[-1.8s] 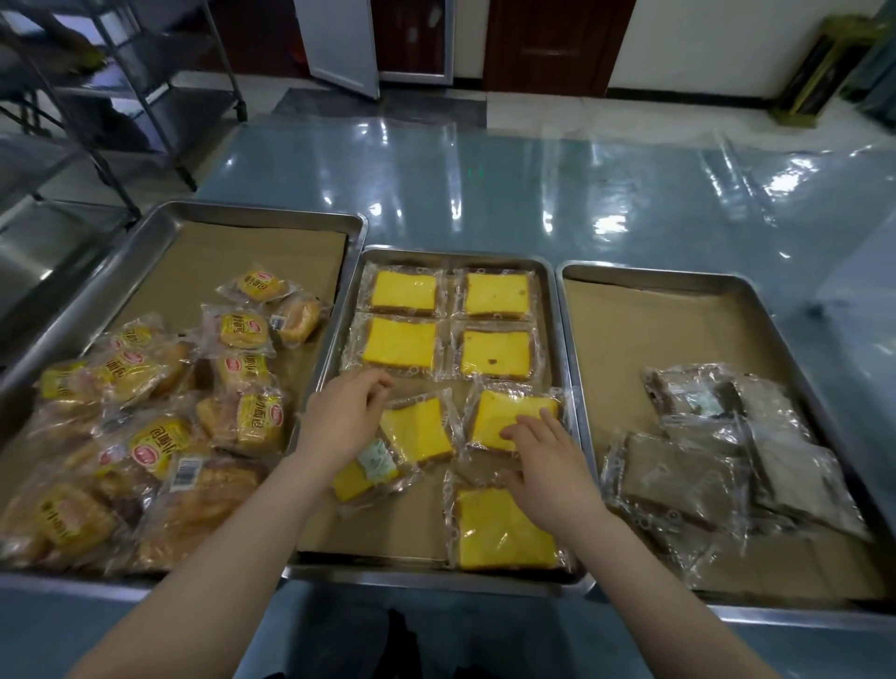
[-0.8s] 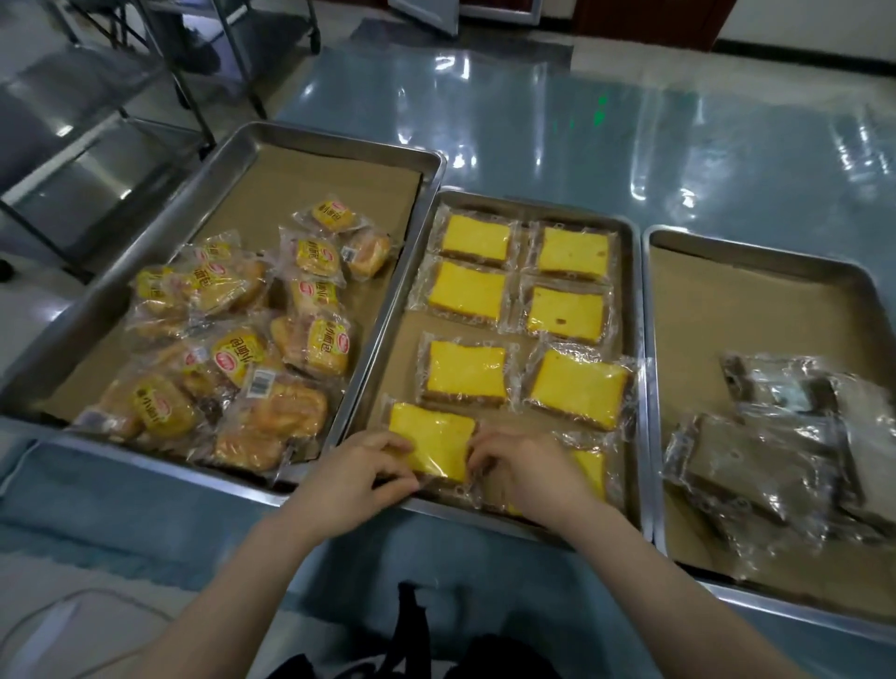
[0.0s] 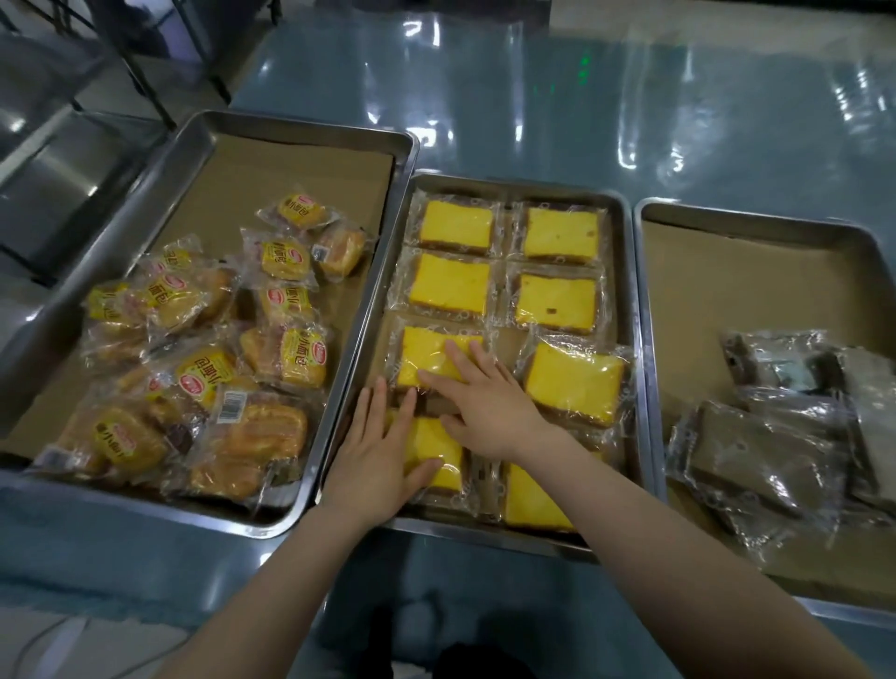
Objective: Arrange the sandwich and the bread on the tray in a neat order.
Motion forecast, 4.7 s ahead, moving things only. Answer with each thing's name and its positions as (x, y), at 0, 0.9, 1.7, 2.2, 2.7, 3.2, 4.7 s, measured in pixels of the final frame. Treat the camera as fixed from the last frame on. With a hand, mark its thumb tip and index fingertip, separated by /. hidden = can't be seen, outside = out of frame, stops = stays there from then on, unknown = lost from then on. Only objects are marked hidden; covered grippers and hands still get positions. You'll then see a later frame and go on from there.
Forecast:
wrapped yellow sandwich: (574, 381) (551, 376) stops
wrapped brown sandwich: (763, 459) (763, 459) (763, 459) (763, 459) (763, 459) (772, 469) (712, 257)
wrapped brown sandwich: (875, 448) (875, 448) (875, 448) (875, 448) (875, 448) (878, 459) (803, 270)
left hand: (441, 454)/(407, 382) (476, 395)/(471, 336) (469, 452)/(456, 383) (474, 458)/(465, 386) (572, 492)/(575, 422) (787, 540)/(801, 445) (726, 293)/(739, 243)
right hand: (441, 413)/(419, 366) (524, 388)/(517, 343) (502, 464)/(526, 392) (522, 463)/(539, 398) (760, 506)/(779, 453) (882, 510)/outside (826, 285)/(843, 236)

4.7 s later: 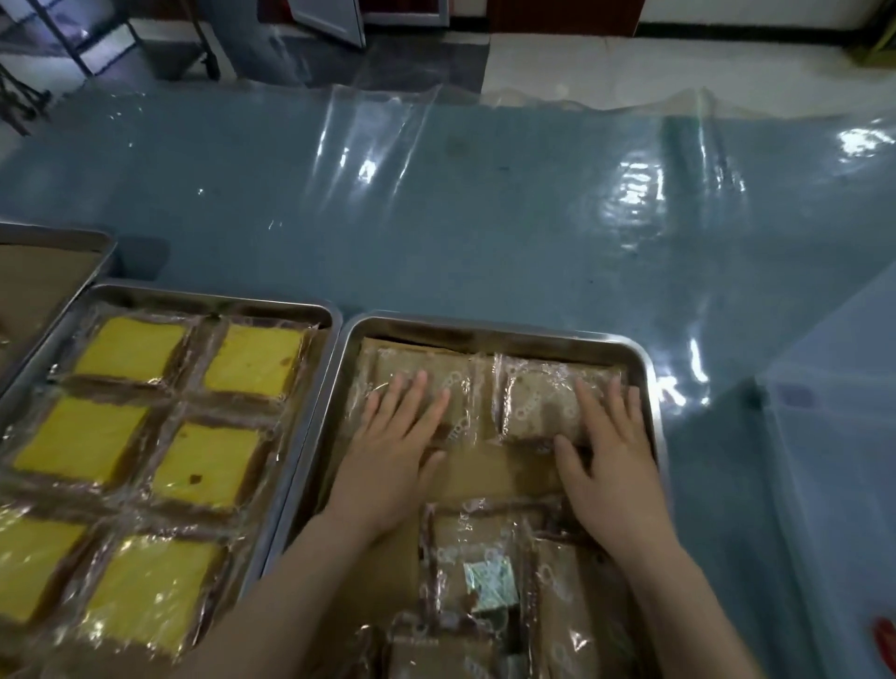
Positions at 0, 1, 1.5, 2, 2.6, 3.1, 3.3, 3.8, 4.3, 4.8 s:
wrapped brown sandwich: (483, 564) (489, 583) (393, 516) (395, 507) (400, 515) (406, 492) stops
wrapped brown sandwich: (581, 609) (583, 670) (583, 608) (547, 521) (561, 515) (562, 501) (562, 513) stops
wrapped brown sandwich: (441, 658) (441, 658) (441, 658) (441, 658) (441, 658) (441, 658) (441, 658) outside (361, 664) outside
left hand: (442, 440)/(443, 379) (467, 571)/(464, 513) (352, 511)/(351, 501) (357, 550)/(374, 552) (434, 554)/(425, 478) (447, 533)/(430, 457) (429, 646)/(440, 576) outside (293, 668)/(262, 597) outside
right hand: (560, 433)/(577, 368) (575, 640)/(551, 548) (611, 582)/(627, 567) (548, 561)/(584, 478) (509, 534)/(528, 461) (503, 532)/(522, 460) (554, 603)/(543, 578) outside outside outside/(493, 653)

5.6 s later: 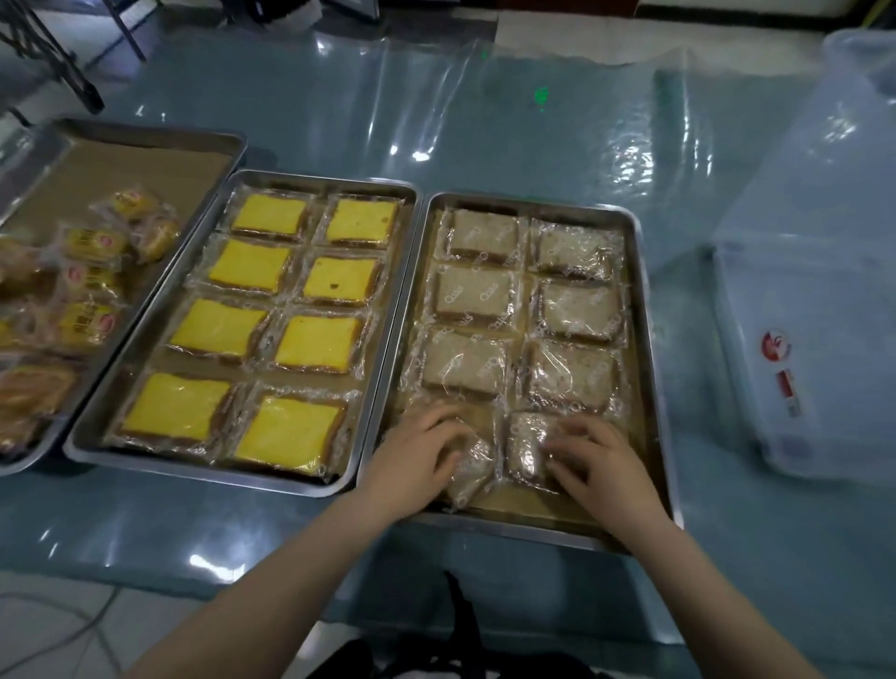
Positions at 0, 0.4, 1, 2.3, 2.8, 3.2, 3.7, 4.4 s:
wrapped brown sandwich: (549, 451) (555, 450) (574, 469) (569, 469) (573, 476) stops
left hand: (462, 447)/(476, 421) (471, 464)/(476, 413) (479, 468)/(472, 409) (497, 488)/(480, 412) (515, 429)/(502, 364) (528, 430)/(509, 370) (435, 424)/(420, 365) outside
right hand: (547, 464)/(540, 431) (552, 481)/(534, 434) (573, 433)/(560, 417) (516, 470)/(533, 402) (524, 407)/(536, 352) (528, 414)/(547, 360) (462, 400)/(473, 347) (32, 480)/(59, 433)

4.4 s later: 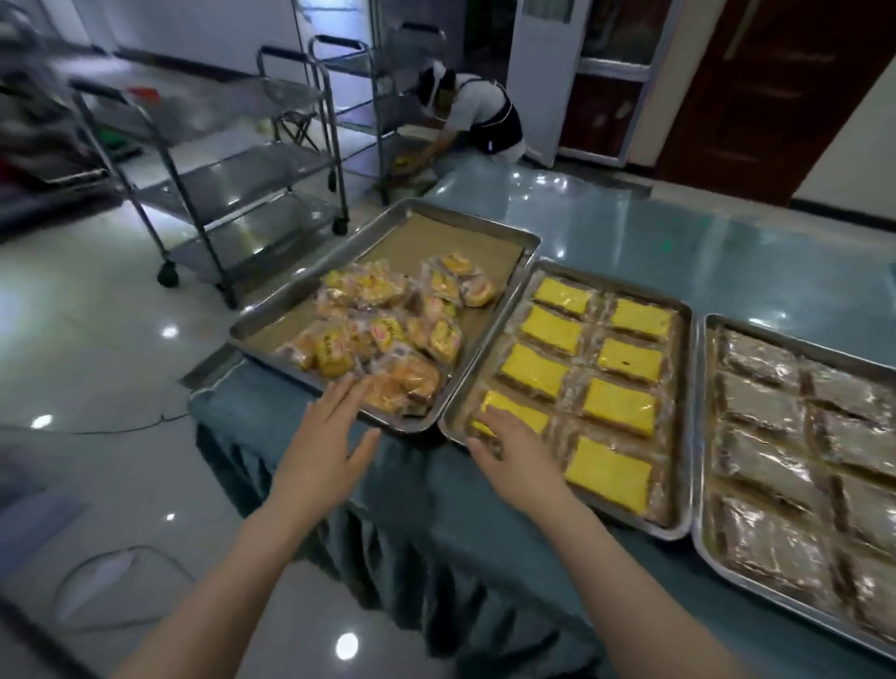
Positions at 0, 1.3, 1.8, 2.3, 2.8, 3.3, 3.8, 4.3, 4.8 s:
small bread roll in yellow-label wrapper: hidden (339, 237) (376, 253) (406, 230) (412, 227) (418, 228) (415, 224) stops
small bread roll in yellow-label wrapper: (456, 265) (456, 265) (456, 265) (465, 259) (468, 259) (468, 253) (461, 239) (455, 233) (455, 233)
left hand: (380, 424)/(370, 370) (315, 272)/(328, 246) (385, 259)/(396, 265) (412, 250)/(421, 221) (412, 235)/(418, 227) (408, 245)/(419, 231) (422, 242)/(429, 231) (423, 251)/(429, 221) (422, 247)/(430, 216)
right hand: (467, 438)/(471, 411) (378, 289)/(396, 280) (427, 268)/(438, 264) (445, 244)/(468, 238) (447, 247)/(470, 244) (446, 256)/(463, 243) (428, 258)/(442, 241) (438, 242)/(441, 230) (461, 289)/(490, 276)

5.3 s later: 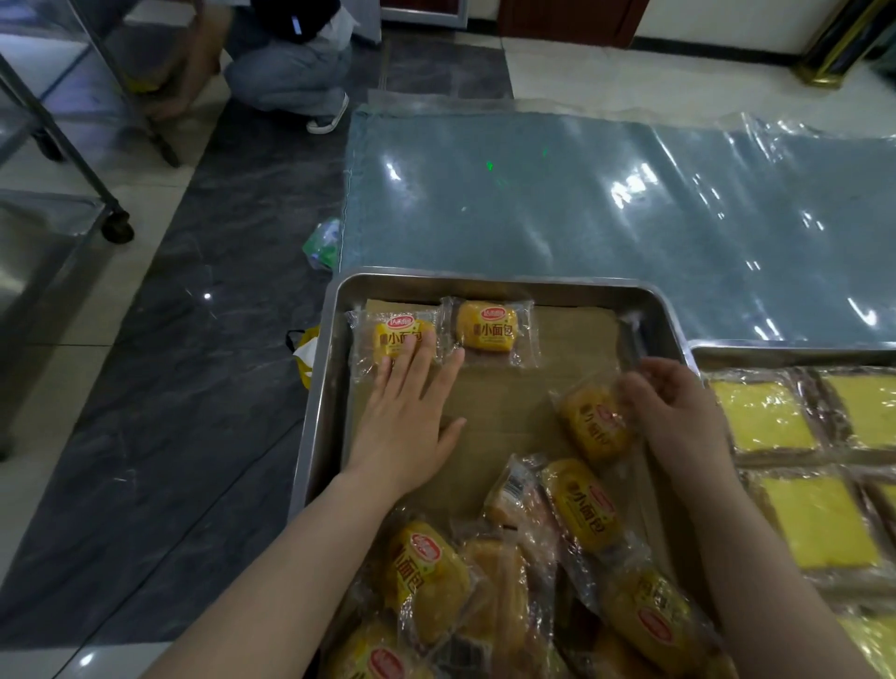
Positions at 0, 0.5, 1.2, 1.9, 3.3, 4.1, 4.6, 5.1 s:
small bread roll in yellow-label wrapper: (596, 421) (591, 398) (577, 331) (588, 336) stops
small bread roll in yellow-label wrapper: (582, 504) (582, 504) (582, 504) (582, 504) (605, 400) stops
small bread roll in yellow-label wrapper: (521, 504) (521, 504) (521, 504) (521, 504) (489, 428) (504, 442) (503, 394) (501, 394)
left hand: (464, 410)/(455, 338) (453, 397)/(443, 332) (450, 398)/(434, 342) (480, 456)/(474, 454) (452, 440)/(494, 408) (516, 466)/(527, 409) (526, 406)/(481, 352) (518, 449)/(508, 385)
right hand: (630, 372)/(630, 362) (582, 409)/(584, 371) (562, 356)/(547, 317) (590, 411)/(596, 402) (595, 427)/(593, 389) (571, 434)/(578, 385) (574, 428)/(579, 382) (579, 430)/(579, 391)

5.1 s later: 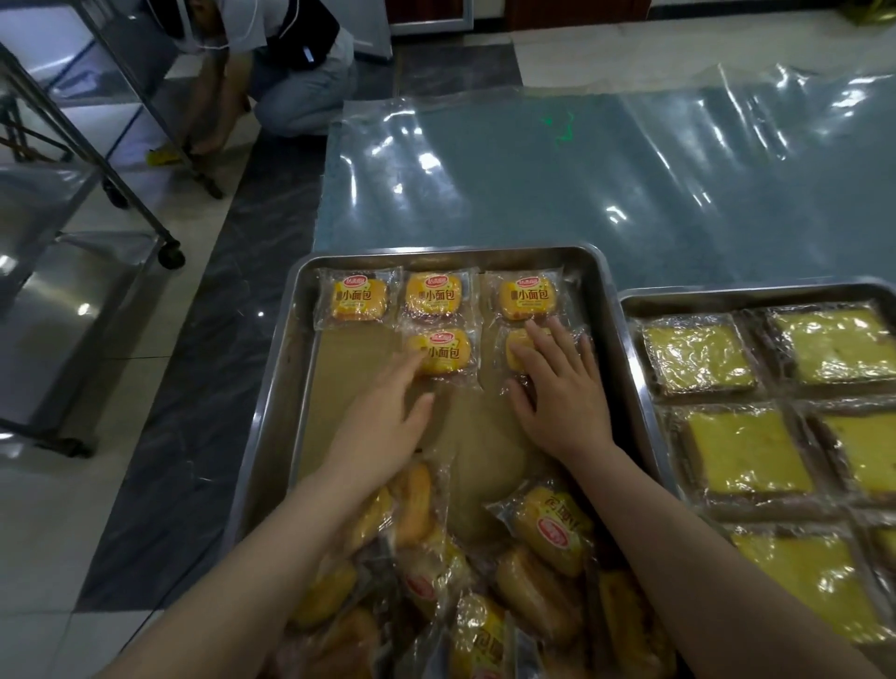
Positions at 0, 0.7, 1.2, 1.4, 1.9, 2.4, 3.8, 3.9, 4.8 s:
small bread roll in yellow-label wrapper: (367, 515) (361, 504) (376, 496) (341, 458) (342, 352) (338, 356) (336, 371) stops
small bread roll in yellow-label wrapper: (413, 501) (427, 477) (484, 436) (484, 436) (484, 436) (484, 436) (482, 483) (486, 471) (431, 431)
small bread roll in yellow-label wrapper: (322, 592) (322, 592) (322, 592) (322, 592) (322, 592) (322, 592) (316, 589) (313, 588) (323, 517)
left hand: (436, 391)/(429, 338) (373, 546)/(357, 457) (344, 492)/(353, 454) (301, 485)/(311, 455) (301, 391)/(308, 360) (389, 412)/(359, 345) (317, 586)/(305, 526) (305, 587)/(289, 527) (350, 537)/(323, 469)
right hand: (511, 380)/(512, 345) (447, 469)/(447, 480) (398, 490)/(427, 480) (371, 462)/(377, 449) (384, 338)/(369, 324) (454, 381)/(451, 352) (512, 482)/(524, 442) (523, 476)/(536, 438) (421, 460)/(419, 395)

